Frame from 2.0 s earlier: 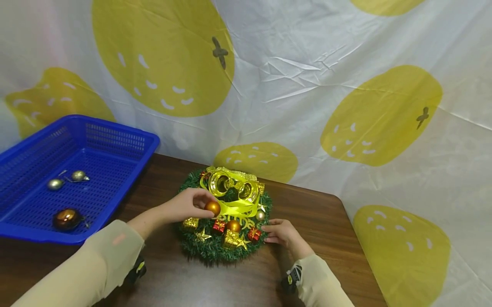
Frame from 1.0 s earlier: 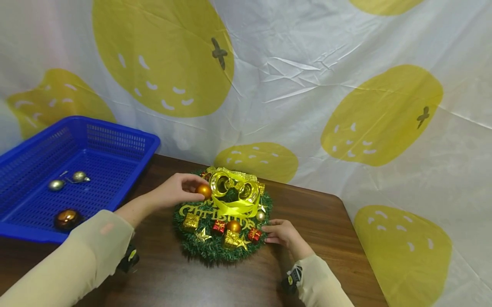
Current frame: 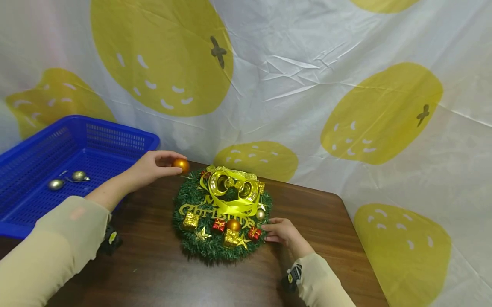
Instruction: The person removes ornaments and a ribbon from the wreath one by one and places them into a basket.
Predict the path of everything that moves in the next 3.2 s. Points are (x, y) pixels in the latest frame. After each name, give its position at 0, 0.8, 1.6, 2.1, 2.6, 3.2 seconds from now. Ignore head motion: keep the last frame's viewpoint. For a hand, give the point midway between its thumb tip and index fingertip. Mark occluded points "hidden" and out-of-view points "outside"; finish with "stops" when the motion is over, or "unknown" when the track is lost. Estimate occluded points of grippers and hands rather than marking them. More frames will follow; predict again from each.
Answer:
orange ball ornament: (181, 165) (150, 155) (120, 155) (111, 181) (102, 206) (102, 206)
left hand: (191, 164) (162, 153) (133, 154) unknown

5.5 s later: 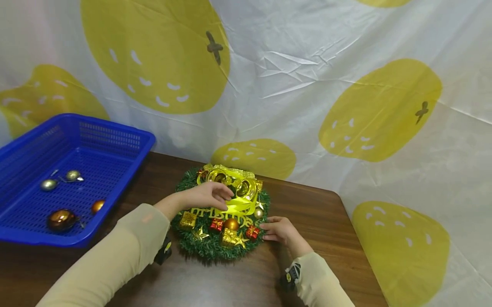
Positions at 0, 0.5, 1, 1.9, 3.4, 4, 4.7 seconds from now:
orange ball ornament: (232, 224) (232, 224) (232, 224) (236, 222) (227, 197) (220, 185) (205, 173)
left hand: (234, 199) (239, 209) (240, 218) (243, 216) (233, 191) (226, 180) (211, 168)

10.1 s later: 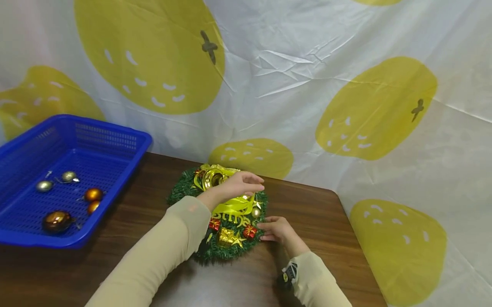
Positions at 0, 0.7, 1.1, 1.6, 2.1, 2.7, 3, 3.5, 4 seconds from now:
small pale gold ball ornament: (256, 212) (256, 212) (256, 212) (255, 214) (259, 213) (258, 205) (257, 203) (253, 198) (243, 191)

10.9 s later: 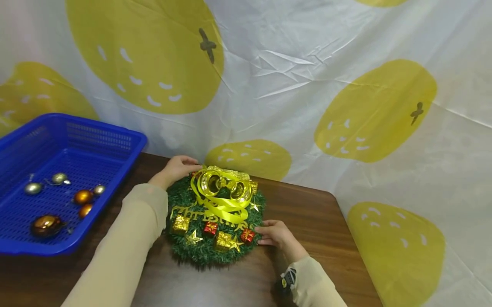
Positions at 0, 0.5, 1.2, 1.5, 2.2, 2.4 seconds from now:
yellow satin ribbon: (221, 206) (221, 206) (220, 203) (218, 201) (210, 195) (209, 193)
left hand: (205, 164) (207, 168) (204, 174) (202, 174) (201, 162) (199, 159)

